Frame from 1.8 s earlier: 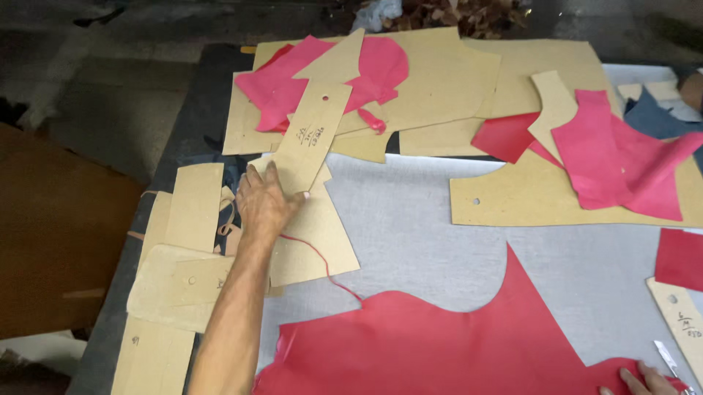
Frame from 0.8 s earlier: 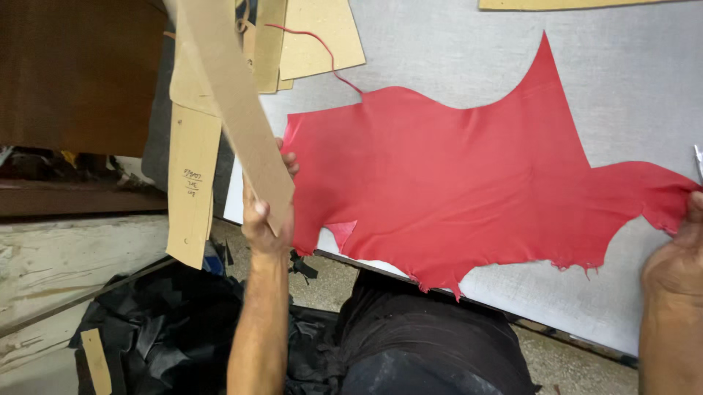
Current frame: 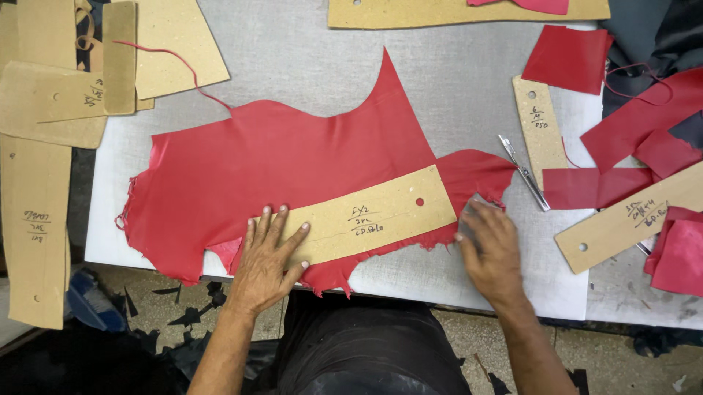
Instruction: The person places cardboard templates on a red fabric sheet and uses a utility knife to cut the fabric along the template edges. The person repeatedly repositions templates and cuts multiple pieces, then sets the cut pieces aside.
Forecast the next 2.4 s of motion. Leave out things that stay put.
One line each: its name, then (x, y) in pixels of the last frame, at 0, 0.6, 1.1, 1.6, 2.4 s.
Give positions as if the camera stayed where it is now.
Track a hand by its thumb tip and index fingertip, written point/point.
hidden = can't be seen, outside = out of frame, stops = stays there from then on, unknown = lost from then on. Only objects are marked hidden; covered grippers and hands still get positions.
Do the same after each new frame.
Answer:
left hand: (307, 264)/(307, 225) (265, 277)/(261, 255) (270, 276)/(265, 258) (275, 277)/(273, 261) (270, 267)/(285, 242)
right hand: (461, 236)/(465, 216) (440, 236)/(450, 218) (443, 237)/(459, 222) (433, 233)/(451, 214) (345, 145)/(349, 92)

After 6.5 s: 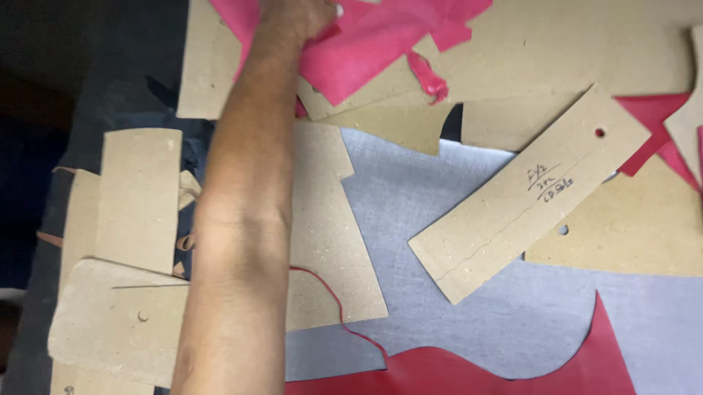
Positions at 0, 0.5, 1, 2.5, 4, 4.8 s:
cardboard template with curved edge: hidden hidden (315, 286) outside outside outside

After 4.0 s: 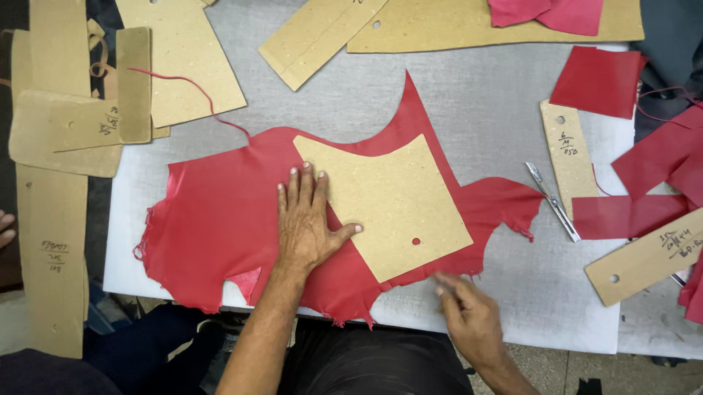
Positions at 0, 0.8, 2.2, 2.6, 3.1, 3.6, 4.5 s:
metal utility knife: (552, 202) (552, 202) (552, 202) (552, 202) (552, 202) (540, 187) (363, 117)
left hand: (363, 228)/(320, 172) (373, 234)/(337, 177) (373, 221)/(331, 164) (367, 219)/(322, 161) (365, 218)/(320, 162) (369, 220)/(326, 157) (355, 166)/(348, 156)
right hand: (442, 284)/(439, 271) (445, 274)/(463, 251) (449, 274)/(464, 252) (449, 272)/(462, 250) (444, 274)/(460, 251) (555, 210)/(555, 196) (372, 135)/(342, 125)

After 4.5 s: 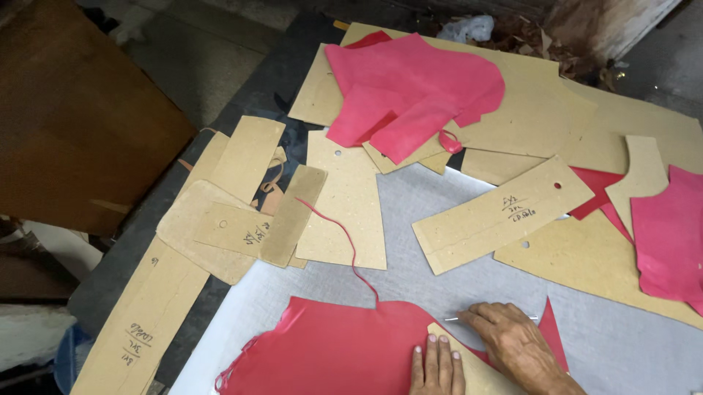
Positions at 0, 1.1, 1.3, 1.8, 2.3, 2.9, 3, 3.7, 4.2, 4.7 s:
metal utility knife: (491, 319) (472, 316) (471, 314) (455, 342) outside outside (581, 394) outside outside outside
left hand: (460, 357)/(455, 342) outside/(455, 355) outside/(455, 358) outside/(451, 355) outside/(445, 357) outside outside outside outside outside
right hand: (490, 335)/(460, 310) (465, 337)/(446, 322) (471, 332)/(449, 316) (466, 352)/(454, 333) outside/(524, 385) outside/(586, 391) outside/(577, 386) outside outside outside

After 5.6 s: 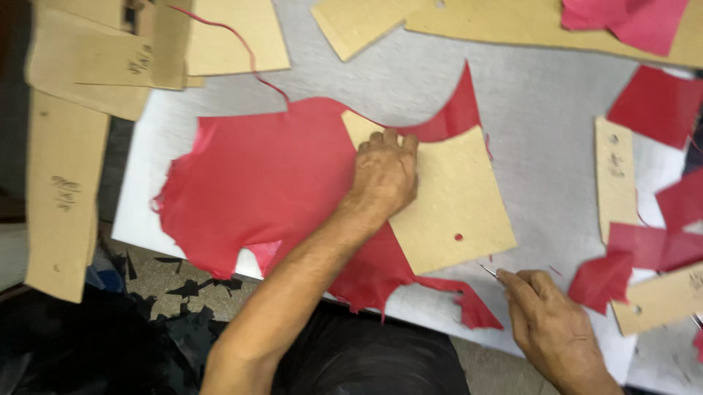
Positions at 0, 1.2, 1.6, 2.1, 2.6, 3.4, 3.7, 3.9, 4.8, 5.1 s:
cardboard template with curved edge: (442, 197) (441, 194) (440, 151) (424, 100) (415, 106) stops
metal utility knife: (501, 281) (441, 311) (495, 232) hidden hidden (561, 337) (517, 267) (523, 250) (569, 300) outside
pink fabric panel with curved edge: hidden hidden outside outside outside (476, 188) (497, 206) (498, 202) (533, 277) (651, 349)
red fabric panel with curved edge: hidden hidden (457, 229) (490, 223) (525, 218) (525, 218) (525, 218) (517, 194) (475, 233) (592, 303)
curved pointed red fabric scrap: (456, 112) (463, 112) (436, 82) (448, 47) stops
left hand: (408, 170)/(409, 146) (417, 162)/(415, 133) (404, 165)/(376, 104) (375, 114)/(358, 84) outside (462, 248)/(487, 203) (484, 260)/(499, 214) (470, 255)/(501, 211) (451, 214)/(470, 207) (548, 277)/(541, 262)
right hand: (511, 300)/(497, 274) (442, 320)/(440, 300) (484, 236)/(511, 219) unknown

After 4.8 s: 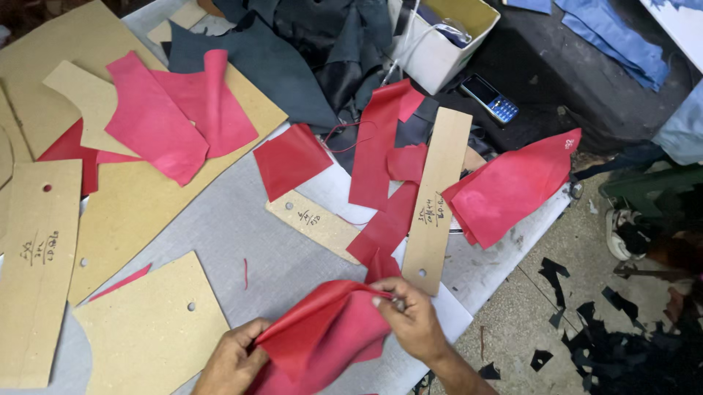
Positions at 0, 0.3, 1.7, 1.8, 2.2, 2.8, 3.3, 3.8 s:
cardboard template with curved edge: (152, 329) (152, 329) outside outside outside outside hidden hidden
metal utility knife: (395, 302) (513, 273) (348, 342) (345, 344) outside outside (339, 360) (320, 231)
pink fabric panel with curved edge: (341, 346) (439, 302) hidden hidden hidden hidden (413, 286) hidden
red fabric panel with curved edge: (308, 327) (419, 271) hidden hidden hidden hidden hidden hidden
curved pointed red fabric scrap: (123, 281) (123, 281) (123, 281) (123, 281) (123, 281) (123, 281) (123, 281) (261, 287)
left hand: (271, 346)/(281, 321) (364, 312)/(354, 302) outside outside outside outside outside outside
right hand: (377, 303)/(375, 293) (486, 270)/(485, 260) (337, 336)/(331, 331) (331, 340)/(325, 336) unknown

